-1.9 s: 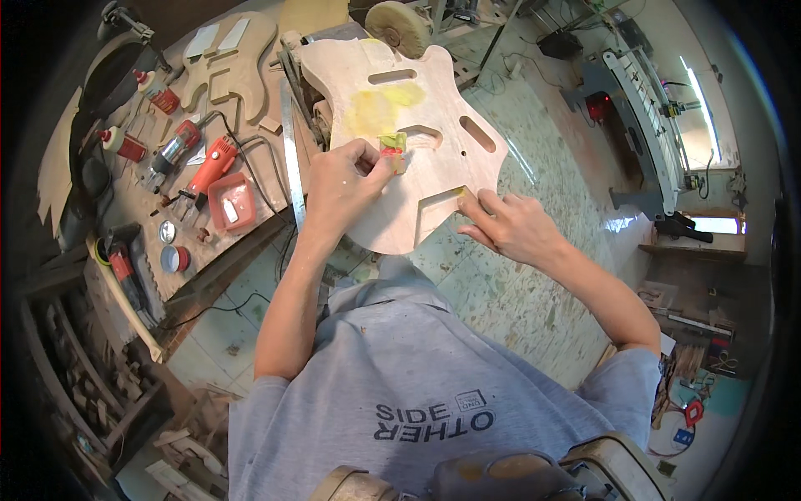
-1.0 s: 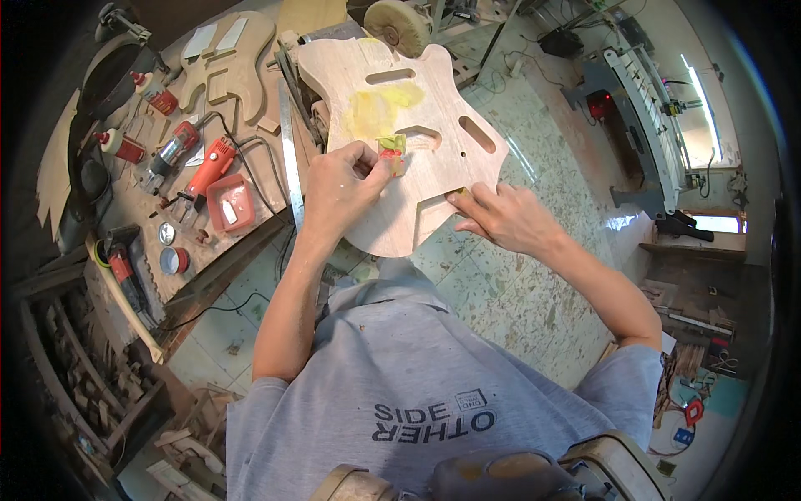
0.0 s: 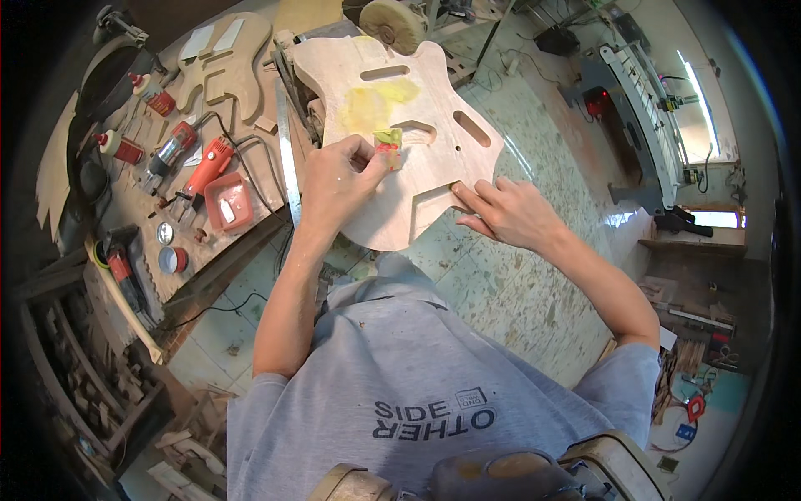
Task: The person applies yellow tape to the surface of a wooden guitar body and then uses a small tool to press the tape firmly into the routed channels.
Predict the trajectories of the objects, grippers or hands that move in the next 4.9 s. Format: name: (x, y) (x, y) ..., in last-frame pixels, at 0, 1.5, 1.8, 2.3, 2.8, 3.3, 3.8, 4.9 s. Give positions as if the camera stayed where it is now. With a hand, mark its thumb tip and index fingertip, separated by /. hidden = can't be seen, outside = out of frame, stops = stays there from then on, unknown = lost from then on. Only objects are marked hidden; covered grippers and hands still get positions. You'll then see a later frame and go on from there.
right hand: (462, 221)/(462, 189) (467, 221)/(466, 188) (461, 227)/(459, 193) (470, 231)/(465, 193) (467, 233)/(465, 200) (469, 239)/(468, 203) (475, 245)/(474, 213) (472, 225)/(437, 213)

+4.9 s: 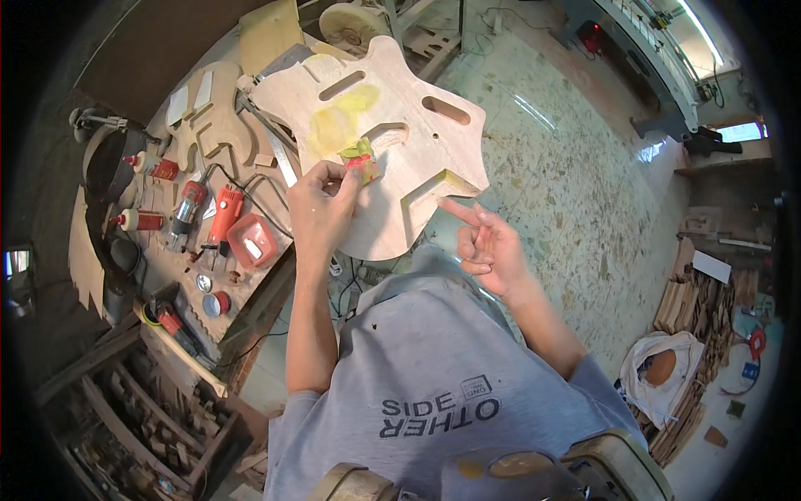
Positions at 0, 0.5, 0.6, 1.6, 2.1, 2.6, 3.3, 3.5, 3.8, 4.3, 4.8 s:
small red and yellow card with yellow putty: (359, 159) (359, 159) (359, 159) (358, 166) (388, 189) (389, 190) (341, 173) stops
left hand: (355, 169)/(353, 182) (354, 169)/(351, 182) (353, 168)/(351, 182) (353, 172)/(349, 185) (381, 195)/(374, 207) (381, 196)/(375, 208) (336, 178)/(336, 188) stops
right hand: (475, 208)/(441, 204) (431, 234)/(445, 193) (421, 235)/(432, 199) (438, 236)/(427, 205) (423, 220)/(417, 169) (424, 219)/(414, 184) (419, 247)/(406, 203) (412, 248)/(408, 203) (406, 250)/(409, 206) (418, 235)/(419, 203) (419, 243)/(422, 200)

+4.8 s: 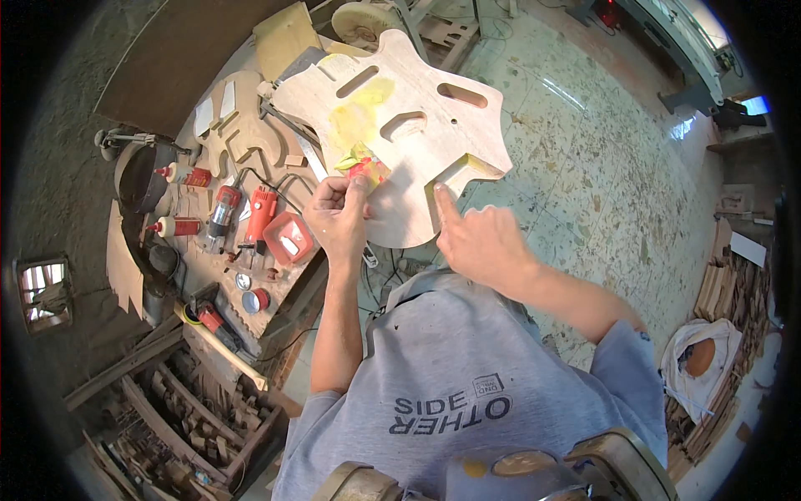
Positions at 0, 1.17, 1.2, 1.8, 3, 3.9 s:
small red and yellow card with yellow putty: (363, 169) (362, 170) (363, 169) (361, 171) (393, 171) (371, 115)
left hand: (357, 174)/(359, 186) (357, 175)/(358, 186) (357, 175)/(358, 185) (357, 175)/(358, 187) (383, 183)/(389, 187) (372, 214)/(353, 212)
right hand: (446, 229)/(447, 187) (444, 227)/(435, 195) (441, 229)/(433, 198) (433, 219)/(429, 191) (443, 185)/(436, 167) (367, 101)/(364, 95)

